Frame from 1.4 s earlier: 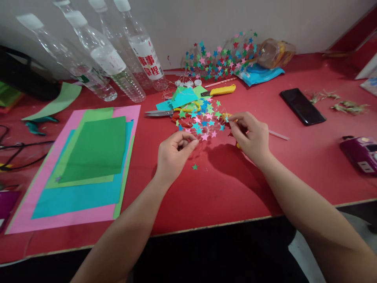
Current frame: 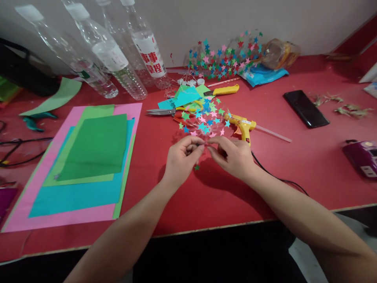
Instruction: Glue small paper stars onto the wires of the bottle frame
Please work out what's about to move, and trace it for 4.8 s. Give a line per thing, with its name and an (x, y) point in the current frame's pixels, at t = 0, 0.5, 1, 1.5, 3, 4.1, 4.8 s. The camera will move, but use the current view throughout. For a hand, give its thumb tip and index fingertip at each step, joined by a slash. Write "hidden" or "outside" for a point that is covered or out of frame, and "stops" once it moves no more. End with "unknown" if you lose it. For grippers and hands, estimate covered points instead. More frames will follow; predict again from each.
left hand: (203, 147)/(204, 146) (203, 147)/(208, 144) (197, 144)/(200, 133) (189, 138)/(189, 127) (185, 129)/(181, 119) stops
right hand: (210, 147)/(208, 144) (211, 145)/(210, 146) (221, 139)/(213, 134) (234, 122)/(228, 111) (238, 128)/(230, 113) (235, 137)/(226, 122) (240, 129)/(231, 119)

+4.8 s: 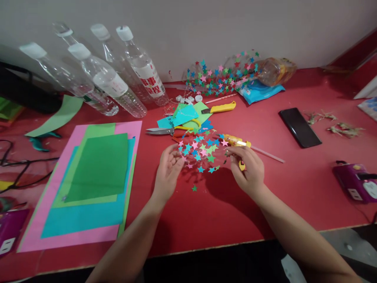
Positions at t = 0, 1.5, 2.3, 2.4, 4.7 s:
left hand: (183, 158)/(178, 146) (170, 158)/(171, 144) (174, 150)/(174, 156) (174, 150)/(174, 156) unknown
right hand: (233, 158)/(225, 151) (232, 159)/(225, 151) (202, 185)/(202, 184) (200, 191)/(198, 184) (219, 171)/(214, 163)

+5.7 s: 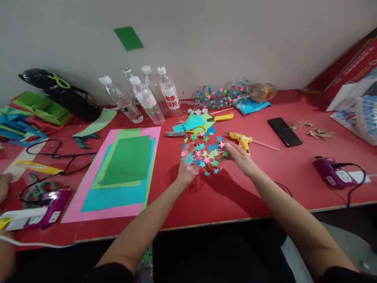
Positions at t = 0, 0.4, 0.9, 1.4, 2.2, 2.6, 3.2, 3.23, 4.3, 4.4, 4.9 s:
left hand: (198, 156)/(197, 149) (202, 165)/(199, 151) (188, 170)/(190, 148) (182, 165)/(182, 148) (181, 138)/(178, 143) (195, 125)/(197, 120) (196, 128)/(197, 125) (194, 128)/(195, 125) (188, 121)/(184, 117) (187, 121)/(183, 120) (186, 118)/(184, 120)
right hand: (224, 143)/(217, 146) (213, 149)/(216, 153) (214, 148)/(213, 146) (223, 163)/(218, 165) (227, 131)/(220, 127) (225, 115)/(219, 115) (229, 114)/(223, 116) (229, 114)/(223, 116) (224, 118)/(219, 121) stops

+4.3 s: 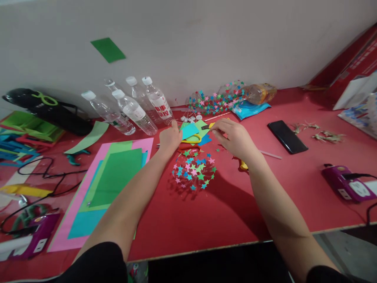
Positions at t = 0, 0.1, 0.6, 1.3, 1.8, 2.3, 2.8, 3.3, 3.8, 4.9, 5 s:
wire string light with white battery box: hidden hidden (175, 126) (164, 114) (149, 103) (138, 129) (166, 176) (174, 190) (174, 173) (194, 162) (194, 160)
left hand: (181, 131)/(176, 126) (180, 131)/(176, 130) (178, 128)/(177, 129) (148, 93)/(155, 98) (139, 89)/(157, 95) (141, 125)/(155, 135) (130, 144)/(144, 151) (165, 184)/(171, 189) (173, 179)/(175, 185) (184, 145)/(182, 154) (187, 141)/(184, 150)
right hand: (215, 130)/(210, 134) (215, 131)/(210, 134) (216, 131)/(211, 135) (211, 135)/(206, 137) (204, 135)/(202, 115) (208, 154)/(204, 157) (209, 189)/(201, 191) (194, 215)/(194, 216) (192, 163)/(190, 162) (203, 160)/(201, 154) (200, 161)/(201, 155)

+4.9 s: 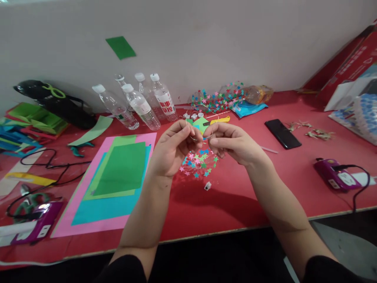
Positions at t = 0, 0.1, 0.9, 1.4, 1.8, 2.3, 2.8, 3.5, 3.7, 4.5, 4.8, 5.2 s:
wire string light with white battery box: (201, 143) (201, 143) (205, 141) (206, 139) (207, 139) (210, 142) (204, 150) (198, 148) (201, 148) (207, 148) (212, 148) (211, 148)
left hand: (194, 127)/(191, 136) (195, 125)/(192, 134) (205, 141)/(201, 135) (203, 136)/(206, 137) (202, 134)/(202, 136) (203, 140)/(197, 145) (211, 144)/(211, 145) (201, 127)/(205, 134) (200, 128)/(203, 131) (214, 141)/(214, 148) (217, 146)/(217, 151) (214, 143)/(216, 149)
right hand: (209, 140)/(207, 137) (206, 143)/(207, 139) (209, 139)/(212, 142) (211, 139)/(212, 142) (212, 136)/(207, 133) (270, 96)/(247, 115) (221, 128)/(222, 127) (210, 139)/(200, 126) (208, 137)/(206, 130) (211, 135)/(202, 131) (215, 136)/(214, 135) (215, 125)/(218, 126)

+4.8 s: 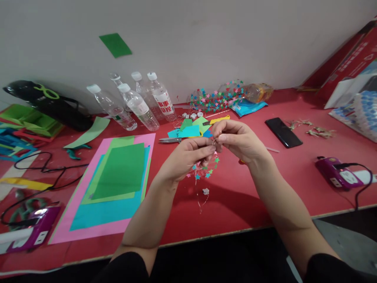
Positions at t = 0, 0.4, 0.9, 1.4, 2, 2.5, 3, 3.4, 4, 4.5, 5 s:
wire string light with white battery box: (214, 149) (213, 150) (182, 160) (211, 143) (214, 141) (210, 145) (214, 150) (213, 142) (210, 146) (211, 142) (214, 137)
left hand: (219, 148)/(219, 152) (216, 144)/(218, 150) (189, 124)/(191, 127) (202, 136)/(208, 143) (203, 135)/(210, 141) (205, 138)/(211, 150) (212, 154)/(216, 160) (212, 145)/(212, 149) (206, 139)/(201, 138) (211, 142)/(208, 146) (205, 140)/(214, 145)
right hand: (217, 138)/(216, 137) (216, 126)/(219, 127) (183, 167)/(185, 167) (218, 135)/(217, 143) (217, 138)/(220, 141) (216, 141)/(212, 137) (217, 142)/(220, 152) (218, 135)/(216, 144) (217, 133)/(212, 135) (214, 139)/(212, 143) (225, 131)/(228, 143)

